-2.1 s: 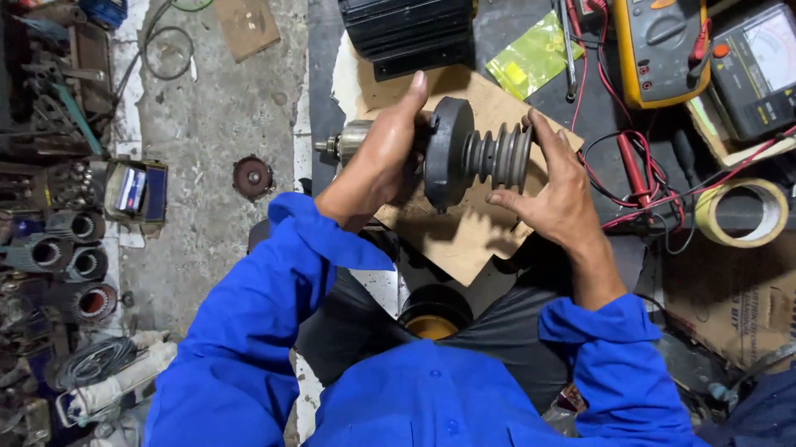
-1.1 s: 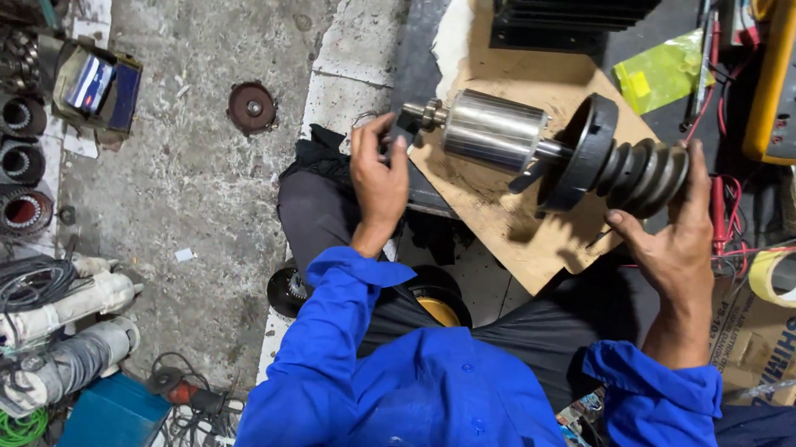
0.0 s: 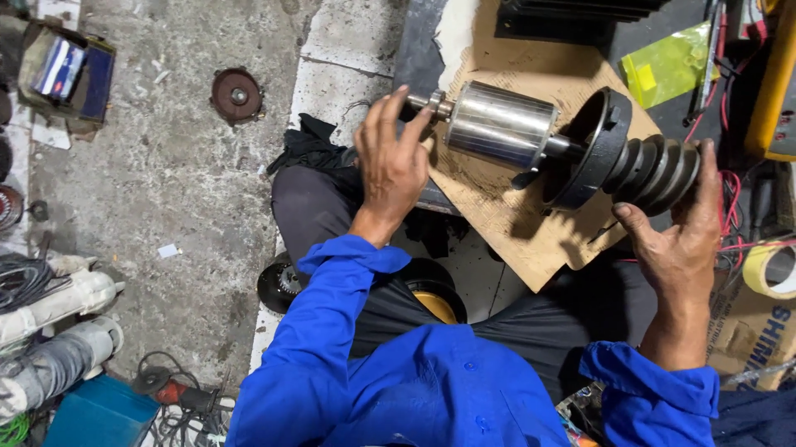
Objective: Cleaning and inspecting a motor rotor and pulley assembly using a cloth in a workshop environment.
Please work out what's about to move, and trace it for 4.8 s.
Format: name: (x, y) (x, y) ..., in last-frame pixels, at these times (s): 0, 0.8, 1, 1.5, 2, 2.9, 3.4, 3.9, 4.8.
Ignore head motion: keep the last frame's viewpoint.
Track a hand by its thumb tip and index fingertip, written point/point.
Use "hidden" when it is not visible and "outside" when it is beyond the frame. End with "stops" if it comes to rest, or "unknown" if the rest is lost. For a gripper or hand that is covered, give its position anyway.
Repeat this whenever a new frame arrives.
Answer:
motor rotor with end cover and pulley: (575, 147) (600, 142) (638, 148) (634, 176) (628, 184) (589, 101) (572, 116) (584, 114) (616, 214)
left hand: (415, 137)/(425, 114) (496, 161)/(508, 132) (570, 192)/(572, 141) (572, 186)/(596, 140) (581, 186)/(598, 144) (543, 226)/(561, 185) (531, 220)/(523, 170) (532, 212)/(533, 174) (490, 258)/(490, 189)
right hand: (612, 211)/(706, 142) (623, 212)/(727, 150) (644, 240)/(747, 193) (697, 316)/(784, 304) (557, 314)/(565, 289) (500, 272)/(500, 280) unknown

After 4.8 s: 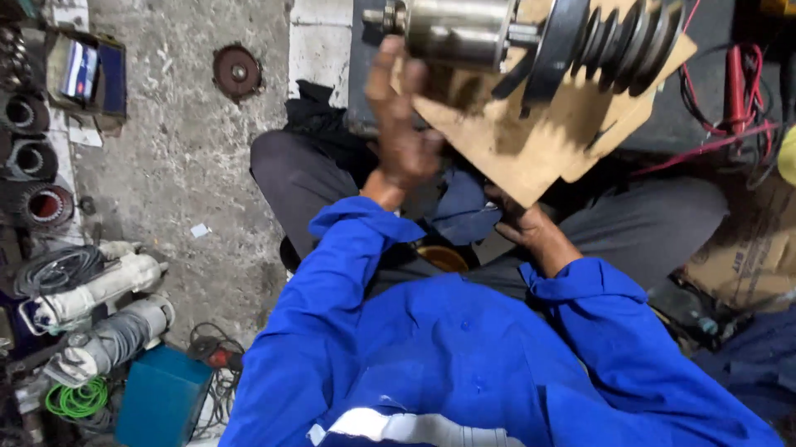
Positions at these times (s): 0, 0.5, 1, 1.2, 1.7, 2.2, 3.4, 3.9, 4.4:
motor rotor with end cover and pulley: (537, 37) (537, 37) (496, 26) (495, 16) (510, 5) (507, 17) (514, 21) outside (539, 2)
dark blue cloth with striped patch: (463, 209) (402, 204) outside outside outside (518, 43) (479, 100) (490, 57) (577, 84)
left hand: (445, 147)/(429, 71) (417, 194)/(407, 181) outside outside (573, 50)/(582, 25) (520, 134)/(541, 111) (501, 127)/(521, 100) (571, 53)/(601, 17) (560, 117)/(594, 69)
right hand: (494, 208)/(481, 200) (468, 215)/(460, 199) outside outside outside outside outside/(597, 29) outside outside

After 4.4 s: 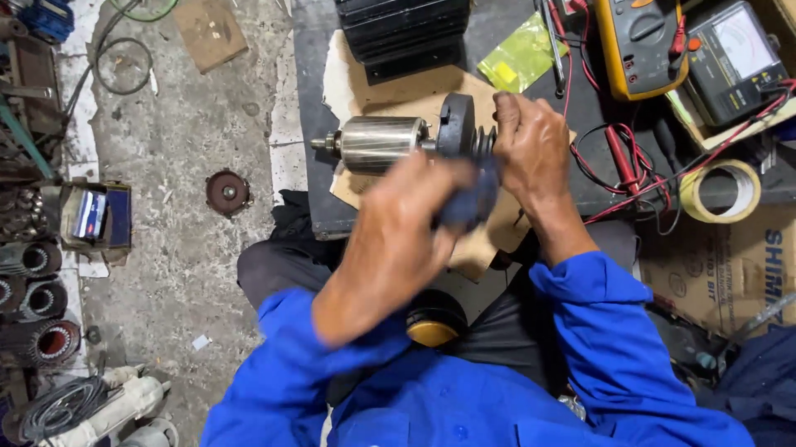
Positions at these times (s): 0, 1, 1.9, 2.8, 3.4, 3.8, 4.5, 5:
motor rotor with end cover and pulley: (445, 139) (446, 148) (441, 150) (443, 149) (424, 144) (446, 153) (420, 146) (413, 152)
dark blue cloth with striped patch: (470, 196) (429, 216) (420, 210) (413, 214) (429, 152) (426, 187) (445, 108) (438, 139)
left hand: (466, 218)/(477, 187) (440, 241)/(443, 238) (437, 249)/(437, 230) (422, 210)/(421, 220) (458, 193)/(457, 183) (452, 236)/(458, 223) (477, 128)/(469, 119) (476, 184)/(476, 161)
right hand: (503, 98)/(499, 124) (517, 101)/(503, 123) (514, 96)/(502, 117) (507, 97)/(503, 125) (509, 102)/(505, 124) (505, 103)/(497, 126) (521, 116)/(514, 136) (508, 119)/(499, 126)

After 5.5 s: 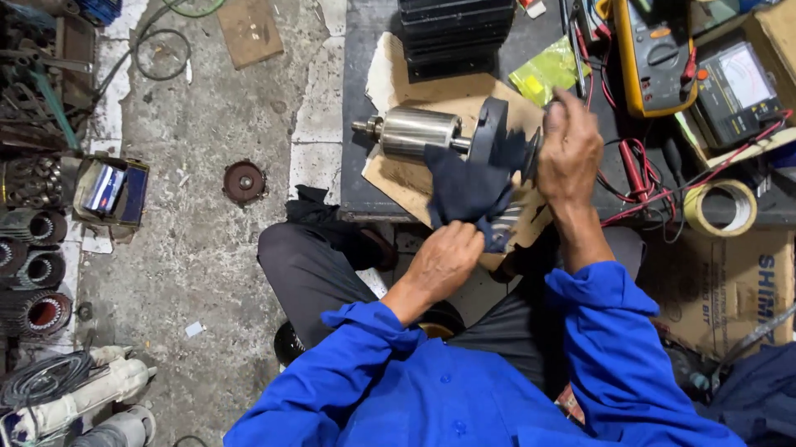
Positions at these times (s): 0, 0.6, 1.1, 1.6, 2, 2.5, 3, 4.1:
motor rotor with end cover and pulley: (478, 139) (471, 138) (473, 137) (476, 142) (478, 142) (472, 142) (478, 142) (461, 141)
dark blue cloth with striped patch: (473, 189) (487, 221) (501, 116) (529, 131) (539, 187) (522, 180) (507, 182) (502, 151)
left hand: (473, 240)/(476, 235) (485, 250)/(493, 219) (476, 106)/(475, 89) (481, 107)/(486, 92) (475, 113)/(479, 101) (479, 108)/(483, 97) (481, 118)/(485, 104) (483, 150)/(461, 137)
right hand: (559, 112)/(550, 104) (518, 226)/(524, 203) (508, 118)/(512, 104) (505, 146)/(511, 131) (494, 210)/(495, 198) (496, 178)/(496, 157) (512, 181)/(514, 160) (489, 108)/(486, 91)

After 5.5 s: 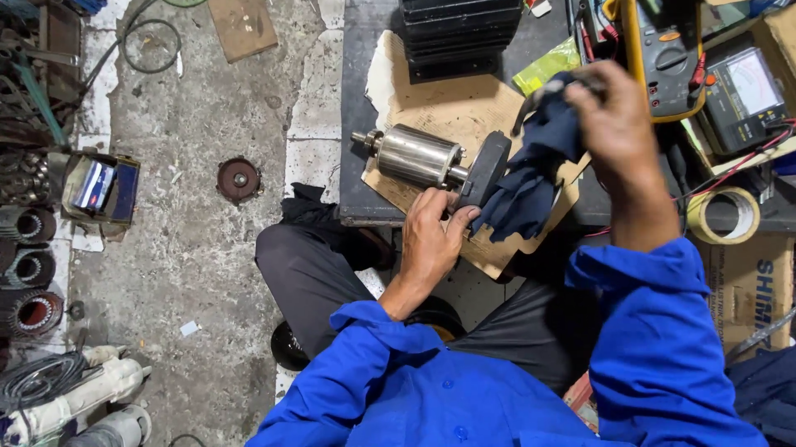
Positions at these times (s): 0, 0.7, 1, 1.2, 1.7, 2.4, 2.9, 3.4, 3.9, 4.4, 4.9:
motor rotor with end cover and pulley: (473, 174) (476, 178) (475, 175) (473, 175) (471, 174) (468, 174) (468, 174) (474, 181) (478, 190) stops
dark blue cloth with striped patch: (535, 161) (519, 197) (519, 194) (519, 194) (518, 194) (512, 203) (503, 205) (528, 219) (560, 268) (502, 295) (451, 293)
left hand: (475, 209)/(459, 206) (478, 215)/(462, 213) (480, 215)/(462, 215) (479, 215)/(462, 215) (478, 213)/(464, 214) (476, 211)/(462, 212) (477, 211)/(462, 212) (475, 219)/(463, 215) (468, 225)/(460, 211) (499, 348)/(476, 273) (454, 308)/(441, 287)
right hand: (572, 91)/(569, 80) (526, 126)/(525, 126) (511, 137)/(510, 129) (508, 134)/(509, 131) (508, 136)/(505, 133) (513, 150)/(508, 142) (499, 163)/(494, 156) (547, 199)/(542, 183) (607, 221)/(590, 211) (529, 261)/(518, 237) (467, 275)/(463, 263)

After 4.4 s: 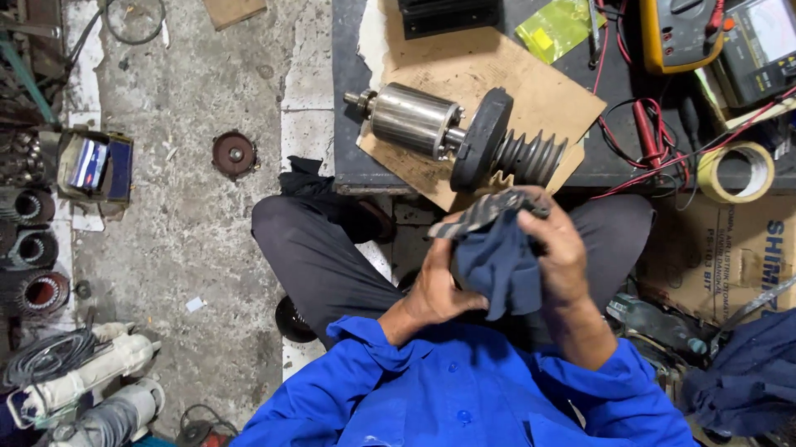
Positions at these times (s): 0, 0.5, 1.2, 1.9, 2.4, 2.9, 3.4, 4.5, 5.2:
motor rotor with end cover and pulley: (470, 139) (470, 139) (470, 139) (475, 136) (470, 121) (462, 125) (476, 129) (467, 128) (469, 126)
dark blue cloth with striped patch: (495, 248) (444, 250) (452, 219) (511, 184) (479, 151) (480, 154) (568, 110) (491, 111) (490, 119)
left hand: (491, 300)/(469, 229) (448, 265)/(434, 245) (448, 243)/(438, 237) (468, 181)/(451, 153) (457, 129)/(467, 161) (449, 133)/(465, 158) (463, 140)/(473, 141) (484, 163)/(470, 131) (490, 165)/(474, 134)
right hand: (523, 211)/(512, 189) (460, 231)/(457, 219) (474, 256)/(483, 226) (540, 179)/(535, 161) (490, 125)/(480, 118) (501, 80)/(503, 84) (634, 75)/(633, 66) (476, 131)/(482, 121) (498, 82)/(506, 85)

